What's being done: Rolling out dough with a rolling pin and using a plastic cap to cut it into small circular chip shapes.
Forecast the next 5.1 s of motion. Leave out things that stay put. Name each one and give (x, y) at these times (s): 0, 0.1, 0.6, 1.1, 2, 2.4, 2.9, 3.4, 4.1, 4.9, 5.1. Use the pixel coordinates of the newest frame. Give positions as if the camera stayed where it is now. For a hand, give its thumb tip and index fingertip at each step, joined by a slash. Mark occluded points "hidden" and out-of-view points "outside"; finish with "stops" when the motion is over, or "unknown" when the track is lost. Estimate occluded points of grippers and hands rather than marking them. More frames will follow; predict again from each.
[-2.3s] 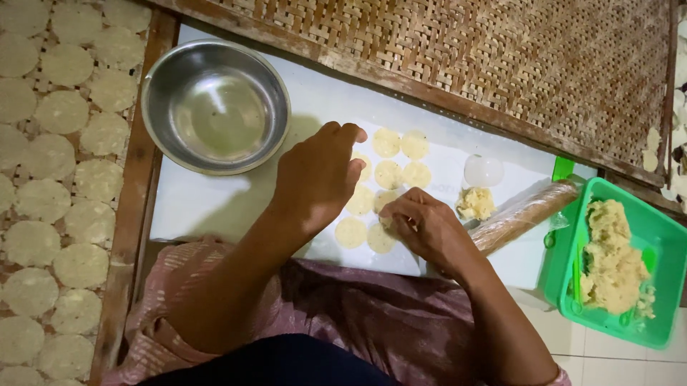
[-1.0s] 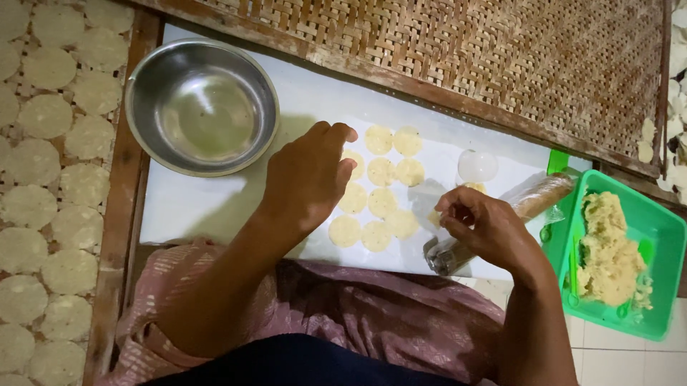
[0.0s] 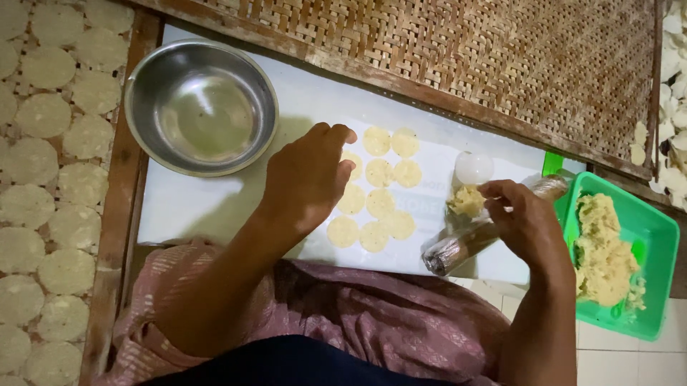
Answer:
right hand: (488, 205)/(484, 191) (469, 207)/(462, 192) (391, 233)/(376, 219) (392, 230)/(391, 218) (471, 209)/(471, 202) (481, 211)/(467, 192) (413, 228)/(392, 219) (408, 223)/(390, 213) (384, 225)/(376, 207) (508, 206)/(498, 196) (498, 207)/(481, 196)

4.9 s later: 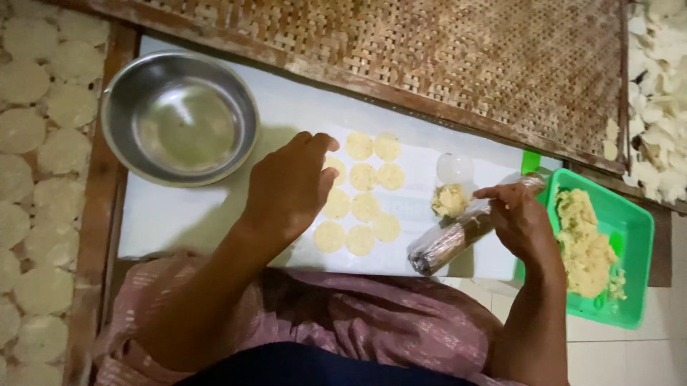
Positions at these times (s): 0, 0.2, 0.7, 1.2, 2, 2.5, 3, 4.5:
right hand: (492, 204)/(481, 194) (483, 205)/(466, 195) (460, 211)/(463, 191) (467, 204)/(467, 198) (481, 202)/(475, 188) (489, 147)/(497, 143) (501, 146)/(518, 138) (491, 172)/(496, 169)

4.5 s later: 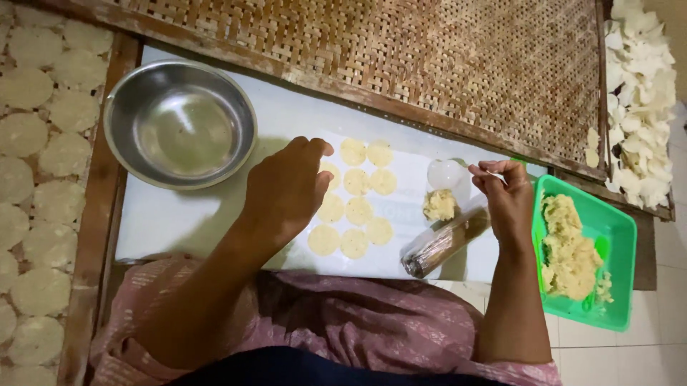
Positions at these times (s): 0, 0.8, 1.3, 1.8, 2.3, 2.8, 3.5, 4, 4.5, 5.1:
left hand: (330, 177)/(327, 153) (327, 177)/(323, 153) (327, 178)/(324, 153) (328, 180)/(325, 155) (327, 180)/(325, 154) (327, 180)/(327, 154) (323, 188)/(321, 161) (320, 184)/(319, 155) (402, 240)/(427, 229) (386, 247)/(400, 234)
right hand: (486, 171)/(490, 168) (487, 142)/(495, 142) (503, 154)/(513, 150) (455, 195)/(465, 186) (472, 195)/(471, 184) (475, 144)/(490, 140) (486, 138)/(489, 140) (489, 168)/(494, 174) (320, 192)/(313, 143) (244, 186)/(229, 178)

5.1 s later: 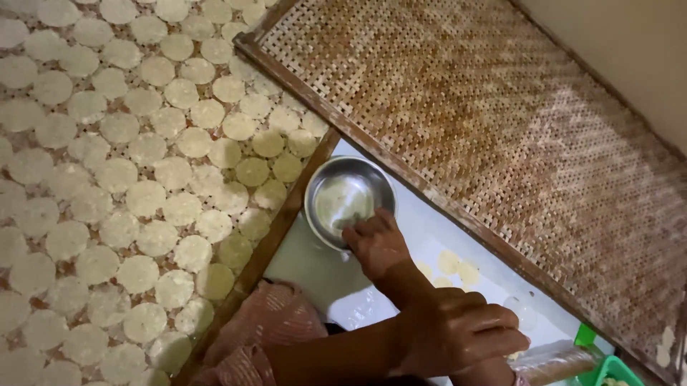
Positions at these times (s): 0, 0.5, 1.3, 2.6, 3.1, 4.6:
left hand: (497, 350)/(515, 344) (448, 269)/(476, 266) (437, 234)/(446, 224) (442, 246)/(453, 232) (443, 247)/(455, 236) (443, 251)/(456, 239)
right hand: (355, 246)/(346, 235) (464, 238)/(453, 245) (526, 295)/(537, 303) (484, 285)/(479, 283) (472, 299)/(474, 293) (453, 298)/(459, 288)

